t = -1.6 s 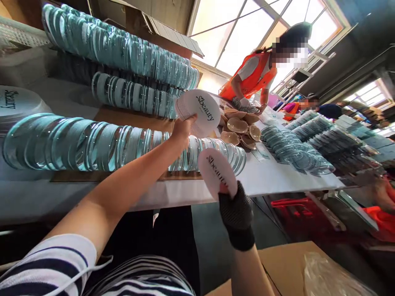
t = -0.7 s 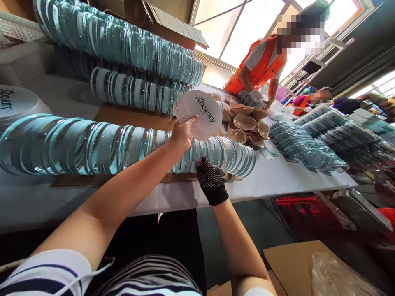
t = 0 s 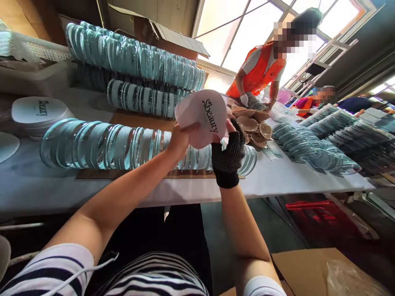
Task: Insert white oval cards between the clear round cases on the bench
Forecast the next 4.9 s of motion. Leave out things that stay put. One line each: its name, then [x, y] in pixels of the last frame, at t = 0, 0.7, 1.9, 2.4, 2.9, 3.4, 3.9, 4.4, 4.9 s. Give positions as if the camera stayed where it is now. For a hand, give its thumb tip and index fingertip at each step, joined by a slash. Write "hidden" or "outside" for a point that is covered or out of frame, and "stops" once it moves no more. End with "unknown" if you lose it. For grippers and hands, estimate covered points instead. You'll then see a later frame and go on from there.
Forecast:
stack of white oval cards: [196, 118] [181, 112] [183, 111] [178, 114] [167, 106] [165, 107] [155, 103] [110, 110] [33, 121]
white oval card: [209, 118] [194, 162] hidden hidden hidden hidden hidden hidden hidden
white oval card: hidden hidden hidden [192, 112] [174, 163] [170, 146] hidden hidden hidden
row of clear round cases: [148, 149] [148, 149] [148, 149] [148, 149] [148, 149] [148, 149] [148, 149] [168, 149] [179, 150]
left hand: [202, 124]/[200, 122] [179, 112]/[174, 105] [183, 114]/[181, 110] [178, 121]/[176, 120] [166, 107]/[162, 99] [163, 107]/[158, 99] [149, 103]/[147, 94] unknown
right hand: [216, 132]/[225, 118] [195, 164]/[194, 158] [204, 139]/[205, 137] [197, 131]/[207, 121] [177, 172]/[181, 161] [171, 154]/[172, 157] [175, 159]/[175, 154] unknown

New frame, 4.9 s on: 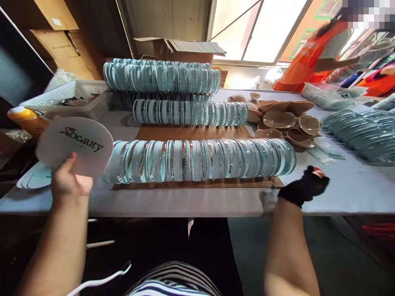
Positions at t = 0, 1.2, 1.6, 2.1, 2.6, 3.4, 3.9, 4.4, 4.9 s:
stack of white oval cards: [75, 146] [164, 122] [162, 122] [159, 125] [153, 125] hidden hidden hidden [116, 123]
white oval card: hidden [187, 178] [181, 171] hidden hidden hidden hidden hidden hidden
white oval card: hidden hidden hidden hidden hidden [162, 167] [163, 159] hidden hidden
left hand: [83, 152]/[72, 143] [169, 121]/[166, 111] [167, 123]/[164, 113] [165, 123]/[161, 115] [161, 127]/[160, 120] unknown
right hand: [317, 169]/[309, 162] [192, 185]/[195, 173] [189, 173]/[191, 174] [177, 173]/[178, 163] [195, 135]/[202, 117] [162, 180]/[167, 163] [165, 167]/[167, 167] [169, 146]/[173, 141] [155, 130]/[162, 111]

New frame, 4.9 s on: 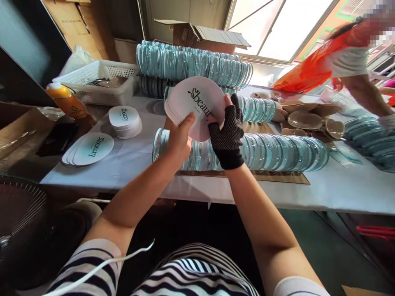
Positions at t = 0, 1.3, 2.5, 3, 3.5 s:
stack of white oval cards: [193, 108] [169, 106] hidden [83, 150] [83, 150]
white oval card: [201, 107] [185, 150] hidden hidden hidden
white oval card: hidden hidden [218, 139] [171, 160] [166, 152]
left hand: [195, 112]/[190, 104] [168, 105]/[167, 97] unknown
right hand: [212, 119]/[220, 100] [189, 155]/[189, 156] [219, 149]/[227, 140] [179, 169]/[181, 142] [168, 154]/[172, 157]

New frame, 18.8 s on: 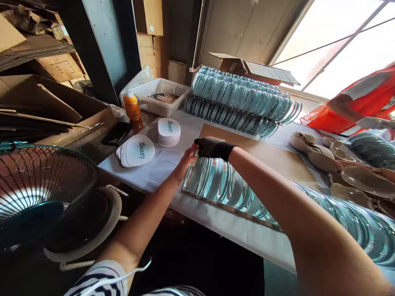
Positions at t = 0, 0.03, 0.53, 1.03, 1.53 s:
row of clear round cases: [268, 200] [268, 200] [274, 201] [277, 203] [284, 203]
right hand: [199, 151]/[194, 149] [200, 152]/[196, 149] [201, 152]/[196, 148] [190, 190]/[188, 190] [222, 162]/[219, 155]

